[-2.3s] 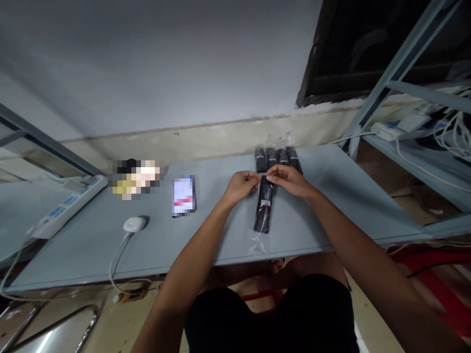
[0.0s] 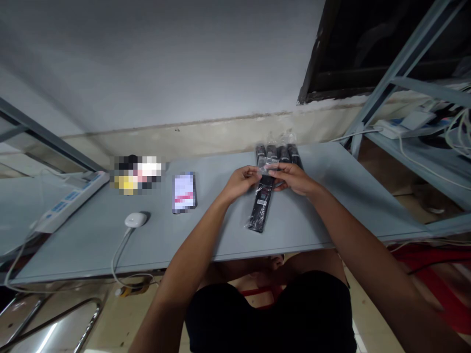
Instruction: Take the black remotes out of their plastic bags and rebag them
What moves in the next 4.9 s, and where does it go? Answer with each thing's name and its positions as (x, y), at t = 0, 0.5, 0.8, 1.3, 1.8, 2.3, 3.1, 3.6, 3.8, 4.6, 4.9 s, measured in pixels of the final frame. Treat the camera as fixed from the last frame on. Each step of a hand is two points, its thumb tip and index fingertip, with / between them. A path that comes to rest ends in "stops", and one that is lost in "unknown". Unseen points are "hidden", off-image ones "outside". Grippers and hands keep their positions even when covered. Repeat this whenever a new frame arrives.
black remote control: (261, 204) (262, 203) (264, 204) (267, 202) (275, 190) (312, 157) hidden hidden hidden (310, 153) (310, 153)
black remote control: (294, 156) (294, 156) (294, 156) (294, 156) (294, 156) (294, 156) (293, 159) (296, 156) (295, 153) (250, 157) (254, 162)
clear plastic bag: (261, 201) (261, 202) (264, 203) (267, 201) (275, 189) (312, 156) hidden hidden hidden (309, 150) (309, 150)
clear plastic bag: (294, 153) (294, 153) (294, 153) (294, 153) (294, 153) (294, 153) (293, 157) (296, 157) (295, 153) (258, 160) (257, 163)
left hand: (263, 177)/(260, 172) (258, 176)/(260, 174) (260, 174)/(263, 176) (267, 184)/(263, 172) (264, 175)/(260, 167) (259, 173)/(260, 171) (258, 173)/(260, 173) (258, 174)/(260, 174) (258, 174)/(260, 174) (230, 150)/(228, 147) (230, 149)/(232, 150)
right hand: (267, 175)/(263, 169) (271, 173)/(265, 174) (265, 182)/(267, 177) (266, 187)/(267, 175) (271, 176)/(270, 157) (310, 147)/(314, 140) (290, 156)/(295, 152) (289, 156)/(294, 148) (290, 148)/(293, 148) (280, 157)/(275, 158) (274, 164)/(270, 165)

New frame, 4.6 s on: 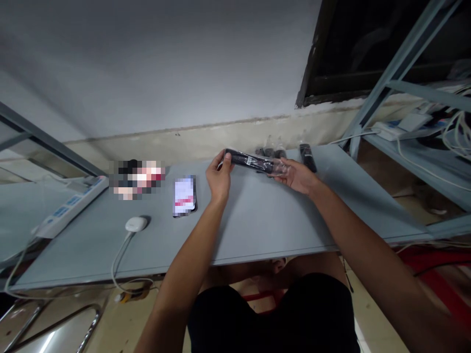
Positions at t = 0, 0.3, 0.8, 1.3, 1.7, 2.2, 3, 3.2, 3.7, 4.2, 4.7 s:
black remote control: (249, 162) (253, 166) (262, 171) (267, 177) (273, 182) (293, 160) (268, 163) (270, 167) (268, 171) (259, 167) (265, 170)
clear plastic bag: (258, 164) (256, 167) (257, 168) (248, 174) (231, 181) (241, 181) (260, 190) stops
left hand: (230, 154)/(228, 151) (230, 153)/(232, 154) (227, 151)/(225, 152) (223, 156)/(214, 149) (261, 190)/(269, 175) (249, 184)/(257, 174) (266, 186)/(268, 174) (265, 182)/(268, 168) (258, 180)/(264, 168) (240, 176)/(245, 164) (242, 178)/(247, 166)
right hand: (280, 160)/(275, 161) (274, 167)/(270, 168) (275, 170)/(267, 171) (273, 181)/(266, 173) (275, 185)/(270, 178) (295, 157)/(296, 155) (271, 173)/(275, 167) (268, 176)/(275, 172) (267, 178)/(268, 169) (278, 170)/(276, 166) (277, 176)/(274, 162)

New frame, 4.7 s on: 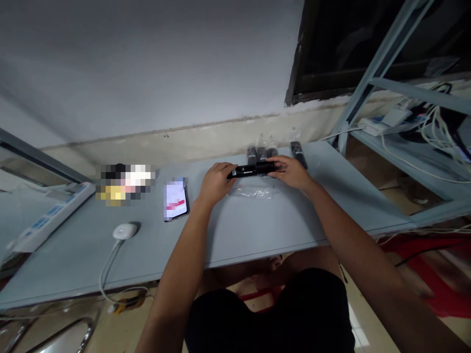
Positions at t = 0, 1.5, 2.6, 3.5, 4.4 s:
black remote control: (254, 170) (253, 169) (261, 178) (270, 152) (274, 160)
clear plastic bag: (247, 193) (247, 193) (247, 193) (247, 193) (250, 181)
left hand: (234, 178)/(238, 166) (233, 178)/(238, 167) (254, 185)/(261, 175) (262, 194)/(261, 172) (254, 188)/(253, 174)
right hand: (269, 175)/(265, 161) (268, 174)/(265, 158) (261, 176)/(266, 179) (271, 163)/(273, 157) (269, 165)/(297, 138)

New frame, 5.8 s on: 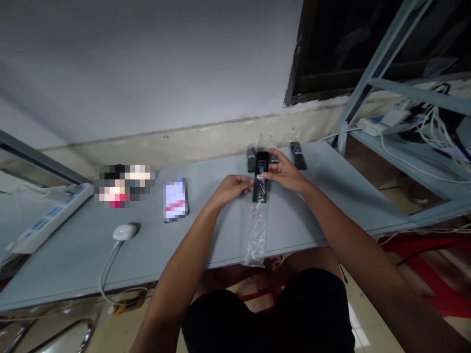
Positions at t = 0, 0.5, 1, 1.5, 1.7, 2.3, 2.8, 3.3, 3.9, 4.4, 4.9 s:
black remote control: (261, 176) (262, 191) (259, 216) (258, 219) (259, 218) (258, 216) (258, 211) (259, 207) (263, 202) (288, 158) (287, 160)
clear plastic bag: (256, 226) (262, 214) (259, 214) (258, 213) (259, 212) (258, 210) (257, 206) (259, 206) (263, 201) (288, 157) (287, 159)
left hand: (255, 182)/(252, 189) (256, 178)/(252, 185) (255, 176)/(253, 181) (253, 175)/(249, 176) (257, 178)/(252, 172) (254, 175)/(247, 166) (258, 178)/(252, 182) (250, 181)/(253, 181) (259, 185)/(255, 174) stops
right hand: (262, 176)/(264, 152) (261, 179)/(260, 166) (256, 183)/(261, 191) (259, 178)/(263, 181) (260, 174)/(264, 174) (257, 180)/(259, 186) (258, 180)/(260, 184) (262, 179)/(259, 180) (259, 187)/(264, 178) (285, 149)/(287, 143) (286, 150)/(288, 151)

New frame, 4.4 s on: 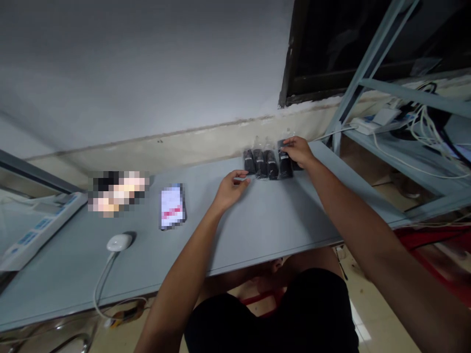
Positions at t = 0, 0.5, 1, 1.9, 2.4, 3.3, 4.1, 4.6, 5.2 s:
black remote control: (272, 165) (272, 165) (271, 166) (285, 164) (274, 157) (241, 175) (250, 184) (263, 191) (277, 168)
clear plastic bag: (271, 162) (271, 162) (271, 166) (284, 164) (265, 160) (240, 171) (230, 175) (217, 190) (231, 190)
left hand: (249, 181)/(248, 175) (248, 181)/(249, 178) (248, 182)/(250, 181) (248, 181)/(250, 182) (248, 179)/(241, 170) (211, 158)/(211, 156) (202, 160)/(195, 160) (252, 194)/(255, 170) (241, 191)/(245, 178)
right hand: (281, 151)/(283, 145) (282, 152)/(284, 153) (264, 164)/(271, 160) (274, 163)/(276, 158) (265, 157)/(268, 160) (265, 166)/(255, 170) (261, 179)/(254, 173) (263, 184)/(255, 174) (280, 156)/(281, 154)

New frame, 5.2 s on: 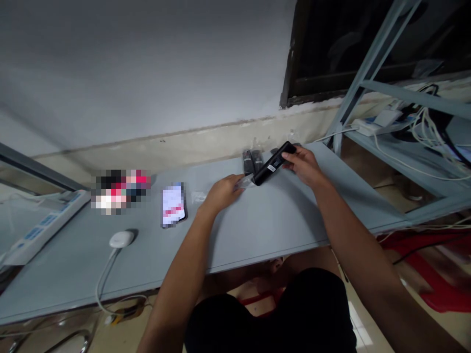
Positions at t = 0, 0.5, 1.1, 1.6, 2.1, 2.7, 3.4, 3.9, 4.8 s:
black remote control: (274, 164) (275, 159) (255, 160) (252, 176) (249, 178) (250, 177) (250, 173) stops
clear plastic bag: (232, 188) (232, 190) (246, 196) stops
left hand: (242, 190)/(246, 177) (249, 194)/(251, 176) (256, 191)/(255, 177) (249, 182)/(258, 172) (247, 184)/(262, 176) (247, 184)/(252, 167) (234, 180)/(237, 169) stops
right hand: (281, 156)/(282, 153) (267, 172)/(267, 157) (264, 169)/(264, 166) (257, 181)/(252, 173) (260, 184)/(253, 176) (259, 179)/(258, 172) (266, 177)/(265, 165) stops

